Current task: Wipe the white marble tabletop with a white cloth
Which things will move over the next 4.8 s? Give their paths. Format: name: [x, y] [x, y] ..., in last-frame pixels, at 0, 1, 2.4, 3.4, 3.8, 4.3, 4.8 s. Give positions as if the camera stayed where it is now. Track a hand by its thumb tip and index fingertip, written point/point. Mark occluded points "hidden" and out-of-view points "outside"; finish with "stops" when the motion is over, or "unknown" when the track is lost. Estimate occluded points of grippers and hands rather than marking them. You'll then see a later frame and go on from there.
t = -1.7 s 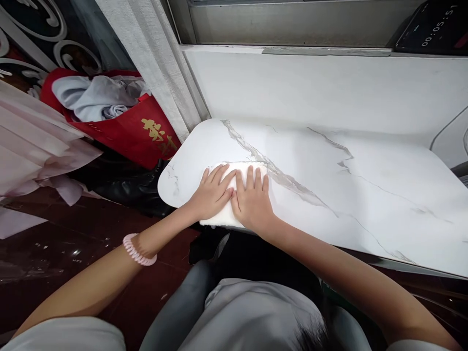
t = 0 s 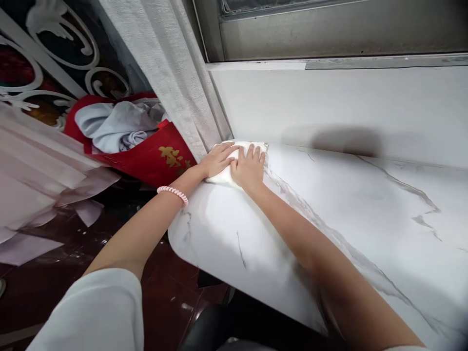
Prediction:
folded white cloth: [235, 163] [248, 250] [292, 200] [341, 193] [357, 179] [370, 193] [427, 309]
left hand: [233, 157]/[238, 149] [247, 240]/[252, 214] [293, 192]/[295, 177] [343, 181]/[339, 168] [364, 166]/[361, 154] [379, 186]/[374, 169] [457, 310]/[440, 264]
right hand: [235, 161]/[241, 148] [249, 249]/[255, 216] [299, 197]/[299, 178] [348, 185]/[340, 169] [373, 165]/[360, 155] [386, 187]/[375, 170] [466, 313]/[437, 263]

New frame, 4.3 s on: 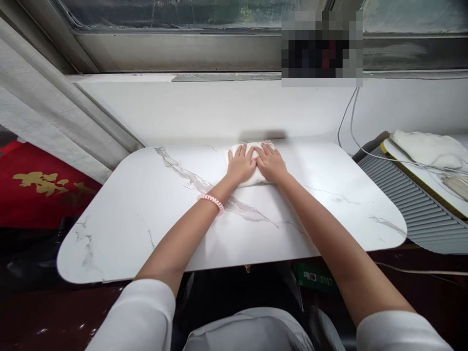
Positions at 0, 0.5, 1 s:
folded white cloth: [255, 164] [281, 220] [291, 200]
left hand: [254, 157]/[253, 147] [285, 212]/[282, 192] [298, 193]/[293, 176]
right hand: [259, 157]/[255, 147] [290, 212]/[283, 192] [301, 189]/[294, 176]

